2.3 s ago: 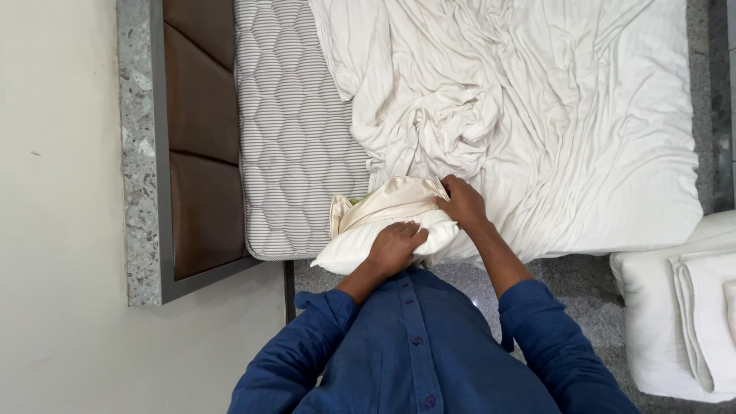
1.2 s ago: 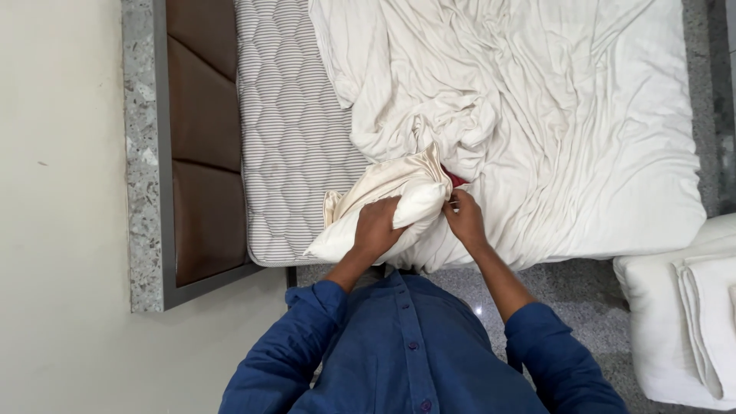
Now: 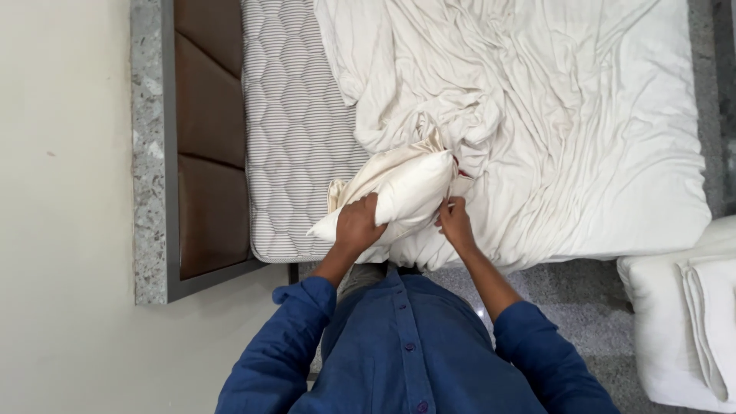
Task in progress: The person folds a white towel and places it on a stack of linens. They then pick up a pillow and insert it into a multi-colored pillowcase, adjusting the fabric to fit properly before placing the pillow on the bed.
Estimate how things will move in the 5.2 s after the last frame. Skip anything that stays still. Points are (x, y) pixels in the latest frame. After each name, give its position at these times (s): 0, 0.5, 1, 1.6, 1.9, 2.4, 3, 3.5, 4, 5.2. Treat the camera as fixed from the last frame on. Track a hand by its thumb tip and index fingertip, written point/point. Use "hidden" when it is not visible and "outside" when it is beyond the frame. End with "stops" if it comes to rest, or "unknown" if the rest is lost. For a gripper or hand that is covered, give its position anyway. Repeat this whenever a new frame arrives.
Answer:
white pillow: (389, 205) (382, 218) (321, 216) (330, 219) (329, 222) (303, 247) (318, 228) (319, 232) (312, 233) (324, 215)
cream, green and red pillowcase: (397, 173) (385, 185) (367, 218) (373, 212) (372, 210) (387, 260) (365, 231) (377, 230) (371, 229) (369, 197)
left hand: (384, 223)/(374, 194) (371, 239)/(375, 221) (315, 209)/(309, 198) (328, 217)/(323, 206) (321, 217)/(321, 206) (322, 285)/(323, 223) (327, 251)/(332, 214) (330, 235)/(331, 223) (315, 231)/(318, 221) (337, 228)/(333, 195)
right hand: (441, 200)/(447, 202) (422, 222)/(431, 219) (345, 250)/(363, 252) (362, 263)/(374, 265) (376, 252)/(386, 250) (361, 229)/(366, 224) (326, 239)/(353, 223) (351, 232)/(365, 218) (349, 234)/(361, 230) (354, 220)/(360, 213)

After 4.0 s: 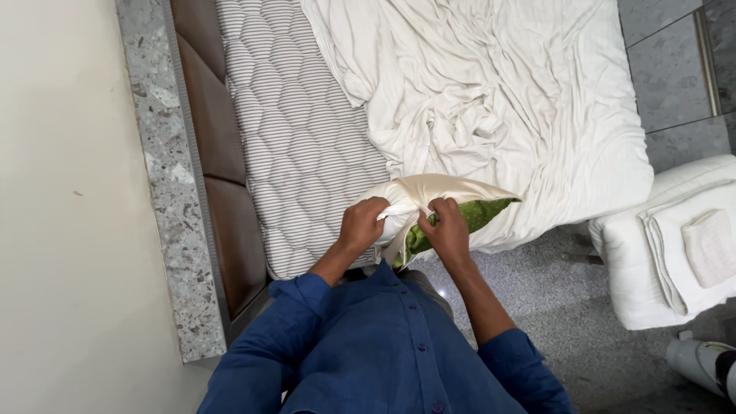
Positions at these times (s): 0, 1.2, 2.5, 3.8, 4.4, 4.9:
white pillow: (382, 219) (400, 198) (440, 181) (428, 188) (439, 189) (425, 179)
cream, green and red pillowcase: (444, 207) (455, 174) (491, 140) (477, 148) (482, 149) (479, 144)
left hand: (384, 217)/(389, 205) (416, 209)/(408, 176) (466, 166)/(468, 162) (464, 182)/(458, 166) (475, 178)/(478, 171) (463, 170)/(457, 152)
right hand: (420, 215)/(432, 210) (439, 198)/(449, 191) (493, 144)/(496, 138) (479, 146)/(485, 141) (496, 134)/(504, 136) (473, 170)/(481, 140)

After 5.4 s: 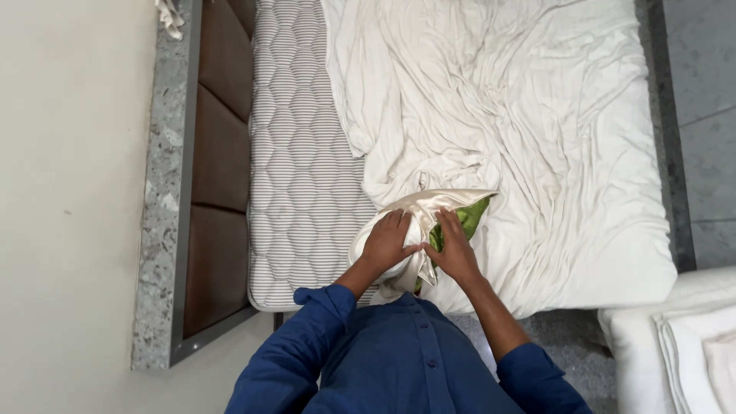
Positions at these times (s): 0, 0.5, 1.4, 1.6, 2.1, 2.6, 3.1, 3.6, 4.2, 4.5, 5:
white pillow: (377, 239) (374, 243) (361, 240) (362, 242) (359, 239) (361, 240) (355, 242) (364, 242) (375, 248) (370, 245) (369, 245)
cream, green and red pillowcase: (432, 219) (427, 221) (418, 218) (417, 219) (417, 222) (418, 226) (411, 220) (419, 226) (430, 231) (430, 225) (429, 226)
left hand: (423, 247)/(408, 212) (404, 242)/(406, 230) (388, 242)/(384, 216) (403, 253)/(387, 216) (402, 243)/(389, 222) (391, 240)/(392, 230) (390, 244)/(384, 217) (398, 252)/(389, 215) (411, 259)/(411, 234) (405, 259)/(404, 221) (403, 254)/(407, 229)
right hand: (422, 245)/(438, 212) (437, 235)/(444, 225) (410, 240)/(437, 210) (403, 235)/(426, 208) (418, 225)/(431, 224) (430, 224)/(437, 227) (427, 222)/(443, 199) (418, 219)/(428, 215) (457, 211)/(465, 215) (418, 244)/(438, 232) (421, 238)/(432, 224)

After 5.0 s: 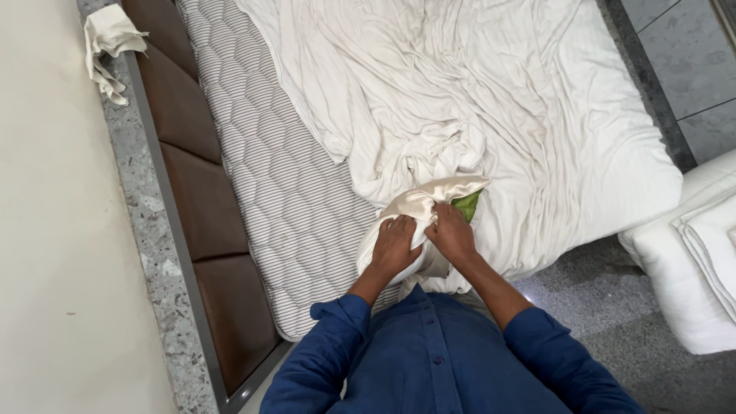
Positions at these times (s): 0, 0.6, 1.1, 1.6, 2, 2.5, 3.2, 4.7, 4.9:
white pillow: (384, 251) (381, 253) (383, 253) (382, 252) (384, 257) (380, 258) (369, 259) (369, 249) (374, 239)
cream, green and red pillowcase: (435, 212) (428, 210) (429, 209) (429, 209) (428, 209) (425, 215) (421, 217) (434, 204) (446, 200)
left hand: (420, 247)/(415, 223) (425, 244)/(408, 226) (425, 243)/(413, 226) (418, 241)/(419, 234) (419, 247)/(416, 228) (417, 247)/(402, 225) (397, 242)/(396, 227) (398, 229)/(399, 224) (412, 219)/(416, 213)
right hand: (431, 227)/(436, 209) (432, 226)/(440, 215) (432, 223)/(439, 204) (432, 218)/(435, 205) (434, 225)/(437, 208) (422, 228)/(433, 204) (431, 222)/(439, 202) (464, 162)/(476, 139) (450, 196)/(442, 186)

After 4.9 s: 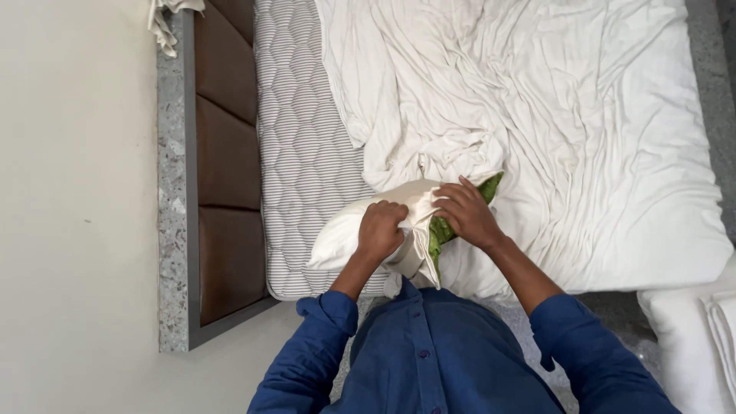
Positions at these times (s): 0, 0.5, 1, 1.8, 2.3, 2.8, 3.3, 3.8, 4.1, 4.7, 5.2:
white pillow: (351, 237) (340, 241) (380, 238) (419, 267) (415, 256) (397, 266) (374, 248) (358, 244) (358, 247) (345, 248) (345, 245)
cream, green and red pillowcase: (432, 219) (425, 222) (447, 223) (451, 221) (422, 200) (440, 220) (431, 229) (421, 236) (415, 240) (405, 233) (399, 237)
left hand: (394, 227)/(399, 223) (375, 232)/(380, 224) (417, 242)/(429, 223) (387, 241)/(375, 238) (426, 233)/(411, 195) (408, 255)/(427, 227) (371, 248)/(368, 221) (399, 238)/(385, 202) (400, 239)/(395, 212) (381, 236)/(388, 230) (389, 253)/(378, 212)
right hand: (437, 216)/(431, 203) (488, 204)/(490, 196) (455, 239)/(436, 219) (485, 285)/(466, 239) (455, 219)/(464, 185) (456, 210)/(452, 203) (423, 223)/(429, 220) (422, 227)/(432, 222) (417, 231)/(426, 229) (413, 229)/(422, 226) (400, 232)/(405, 219)

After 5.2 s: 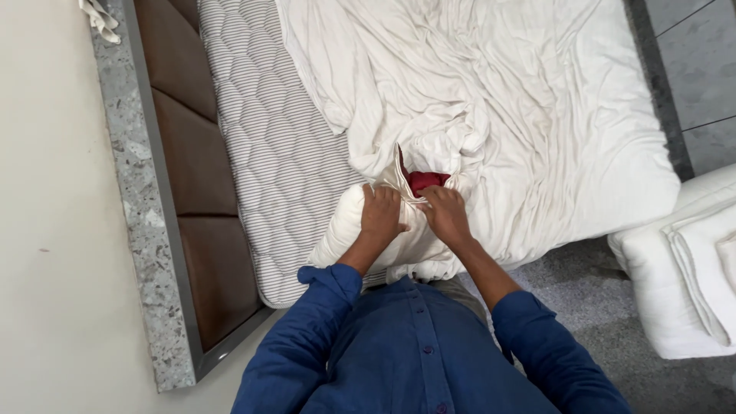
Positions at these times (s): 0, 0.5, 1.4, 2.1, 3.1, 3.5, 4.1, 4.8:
white pillow: (361, 230) (361, 243) (349, 269) (347, 274) (369, 243) (370, 244) (388, 243) (389, 254)
cream, green and red pillowcase: (419, 212) (414, 211) (401, 229) (401, 231) (403, 193) (406, 191) (426, 189) (427, 199)
left hand: (408, 230)/(391, 190) (404, 224)/(396, 220) (373, 270)/(369, 269) (366, 274)/(364, 273) (392, 227)/(386, 226) (394, 221)/(385, 211) (408, 225)/(400, 228) (418, 243)/(394, 215)
right hand: (419, 206)/(422, 192) (428, 200)/(430, 195) (436, 178)/(445, 166) (447, 167)/(447, 168) (404, 195)/(410, 174) (418, 176)/(425, 172) (452, 176)/(464, 174) (433, 209)/(433, 202)

